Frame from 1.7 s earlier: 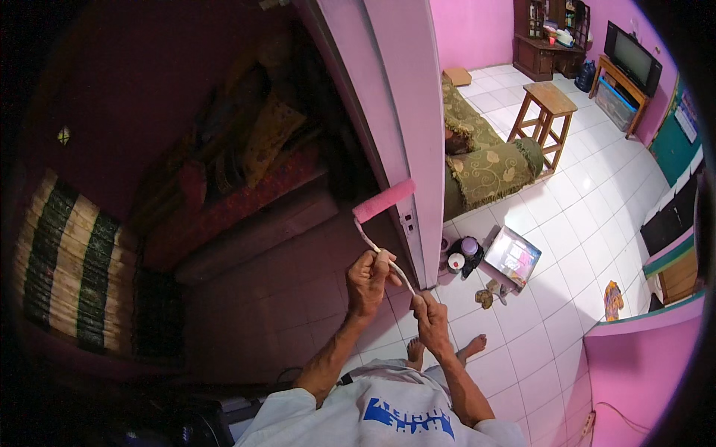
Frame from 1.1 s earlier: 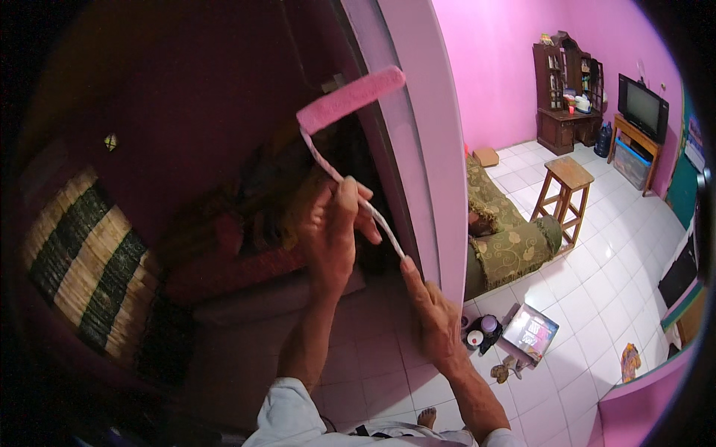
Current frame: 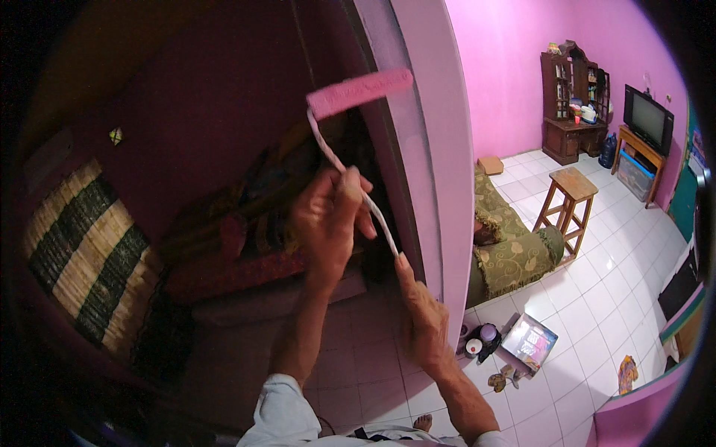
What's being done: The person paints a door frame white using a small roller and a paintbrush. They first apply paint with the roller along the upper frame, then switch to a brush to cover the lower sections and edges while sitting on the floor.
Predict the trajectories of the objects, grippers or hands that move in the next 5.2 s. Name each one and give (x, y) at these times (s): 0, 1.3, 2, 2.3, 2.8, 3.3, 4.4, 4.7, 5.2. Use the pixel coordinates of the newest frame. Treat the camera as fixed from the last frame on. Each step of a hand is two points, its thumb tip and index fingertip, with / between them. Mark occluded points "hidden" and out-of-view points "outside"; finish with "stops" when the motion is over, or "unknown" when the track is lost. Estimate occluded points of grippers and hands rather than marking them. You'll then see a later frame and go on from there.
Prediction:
pink paint roller with long metal shaft and orange handle: (384, 227) (386, 208) (397, 267) (382, 216) (392, 268) (395, 251) (392, 268) (395, 278) (403, 299)
left hand: (353, 173)/(366, 188) (333, 144)/(362, 152) (349, 206)/(374, 222) (316, 145)/(344, 157) (344, 208)/(365, 223) (344, 188)/(366, 206) (346, 214)/(365, 227) (341, 225)/(365, 237) (365, 250)/(380, 266)
right hand: (407, 302)/(405, 259) (407, 289)/(407, 242) (409, 323)/(411, 288) (405, 292)/(399, 242) (404, 324)/(405, 289) (410, 308)/(409, 273) (408, 320)/(405, 288) (410, 326)/(407, 296) (414, 343)/(414, 315)

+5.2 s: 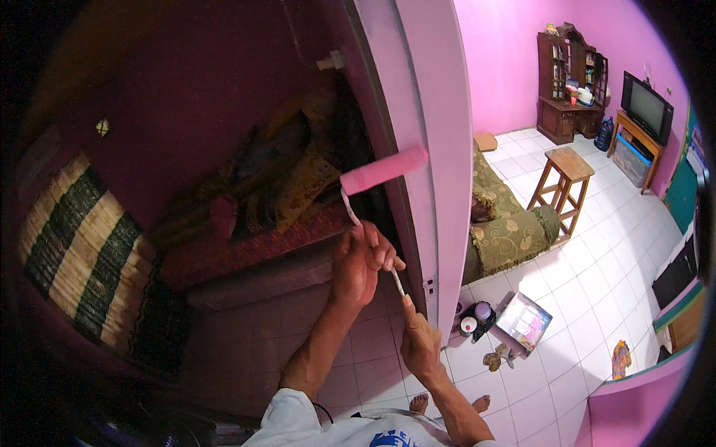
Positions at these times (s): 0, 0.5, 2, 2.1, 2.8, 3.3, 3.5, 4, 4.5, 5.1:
pink paint roller with long metal shaft and orange handle: (397, 280) (409, 319) (413, 325) (407, 303) (360, 113) (365, 155) (376, 181) (350, 143) (357, 133) (381, 191)
left hand: (356, 229)/(371, 245) (376, 277)/(392, 291) (375, 284)/(391, 297) (353, 253)/(375, 269) (270, 25)/(304, 35) (289, 62)/(322, 80) (299, 89)/(336, 107) (274, 54)/(304, 66) (275, 46)/(309, 60) (301, 98)/(336, 117)
right hand: (409, 325)/(409, 297) (414, 355)/(416, 332) (423, 359)/(421, 336) (419, 341)/(416, 315) (396, 219)/(386, 145) (393, 239)/(391, 180) (400, 260)/(399, 207) (384, 229)/(374, 165) (389, 230)/(382, 161) (407, 272)/(403, 219)

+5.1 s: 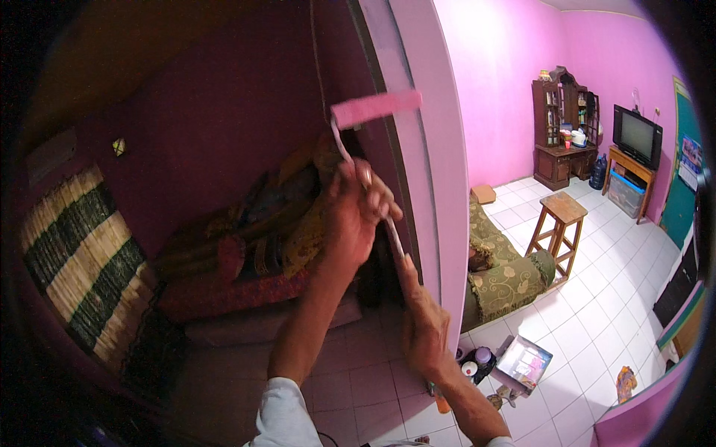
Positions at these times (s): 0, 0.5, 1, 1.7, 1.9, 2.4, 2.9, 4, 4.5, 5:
pink paint roller with long metal shaft and orange handle: (396, 238) (383, 190) (387, 209) (395, 257) (399, 258) (401, 260) (475, 277) (504, 231) (488, 220) (386, 187)
left hand: (343, 168)/(367, 183) (328, 116)/(351, 130) (334, 135)/(358, 150) (351, 192)/(370, 207) (352, 194)/(373, 208) (354, 193)/(376, 211) (477, 217)/(492, 205) (507, 181)/(507, 165) (489, 168)/(491, 161) (311, 68)/(343, 48)
right hand: (412, 303)/(411, 259) (403, 259)/(401, 209) (407, 283)/(406, 229) (408, 316)/(411, 275) (413, 319)/(414, 276) (416, 318)/(415, 278) (465, 327)/(466, 301) (509, 247)/(490, 229) (498, 238)/(476, 222) (431, 313)/(435, 271)

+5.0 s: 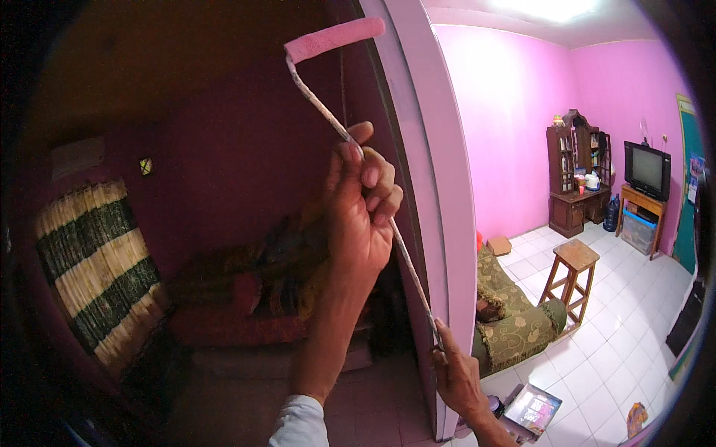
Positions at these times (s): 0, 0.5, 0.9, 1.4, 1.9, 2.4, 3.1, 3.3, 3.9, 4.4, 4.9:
pink paint roller with long metal shaft and orange handle: (403, 248) (399, 204) (395, 219) (394, 215) (400, 260) (396, 254) (401, 277) (393, 238) (403, 273) (375, 100) (366, 62)
left hand: (346, 147)/(372, 129) (352, 98)/(369, 106) (357, 115)/(367, 131) (357, 109)/(365, 128) (370, 163)/(377, 180) (359, 153)/(371, 169) (365, 183)/(374, 199) (352, 136)/(364, 152) (367, 177)/(378, 192) outside/(332, 9) outside
right hand: (438, 357)/(443, 319) (437, 342)/(436, 298) (430, 350)/(430, 309) (432, 356)/(430, 308) (425, 388)/(428, 346) (428, 383)/(430, 342) (429, 396)/(430, 361) (430, 371)/(426, 330) (435, 394)/(430, 360) (432, 260)/(424, 185) (415, 171)/(405, 113)

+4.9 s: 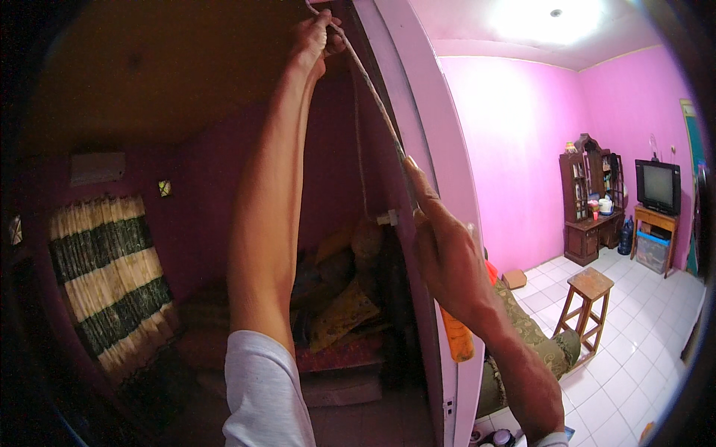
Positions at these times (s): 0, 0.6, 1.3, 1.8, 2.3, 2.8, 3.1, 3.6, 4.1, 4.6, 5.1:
pink paint roller with long metal shaft and orange handle: (381, 107) (383, 115) (381, 111) (387, 135) (390, 155) (390, 169) (391, 178) (394, 188) (397, 202) (392, 186) (404, 244)
left hand: (329, 11)/(339, 21) (335, 15)/(340, 27) (329, 13)/(334, 25) (333, 27)/(340, 40) (346, 42)/(351, 54) (352, 52)/(356, 66) (350, 58)/(357, 75) (353, 67)/(360, 82) (358, 81)/(365, 97) (349, 66)/(359, 83) (367, 120)/(374, 140)
right hand: (427, 220)/(418, 163) (418, 219)/(413, 166) (416, 211)/(411, 163) (421, 235)/(416, 188) (421, 262)/(421, 213) (419, 286)/(421, 238) (420, 296)/(423, 250) (426, 311)/(427, 265) (427, 327)/(428, 279) (424, 312)/(426, 263) (427, 377)/(433, 330)

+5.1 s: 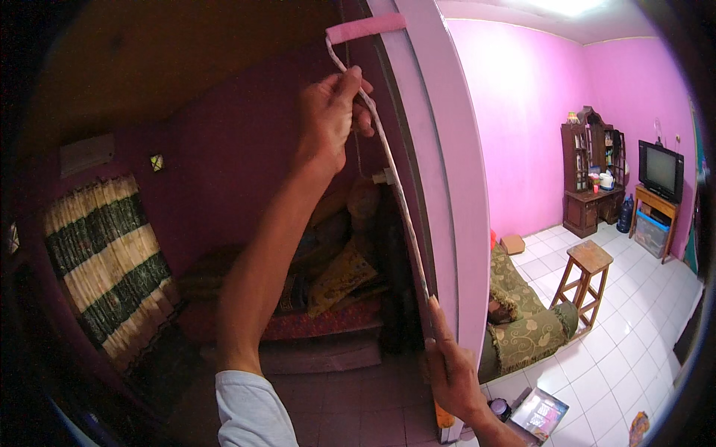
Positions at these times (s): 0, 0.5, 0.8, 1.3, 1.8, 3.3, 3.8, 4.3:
pink paint roller with long metal shaft and orange handle: (404, 206) (396, 130) (402, 175) (426, 250) (444, 172) (474, 227) (478, 290) (463, 219)
left hand: (359, 67)/(368, 89) (336, 1)/(346, 19) (353, 39)/(363, 58) (373, 106)/(390, 127) outside/(392, 4) (449, 121)/(444, 117) (461, 188)/(454, 175) (428, 105)/(425, 100)
right hand: (429, 353)/(436, 302) (433, 277)/(434, 218) (437, 317)/(437, 267) (440, 400)/(455, 356) (467, 355)/(475, 306) (514, 368)/(488, 327) (505, 407)/(488, 370) (506, 366)/(481, 322)

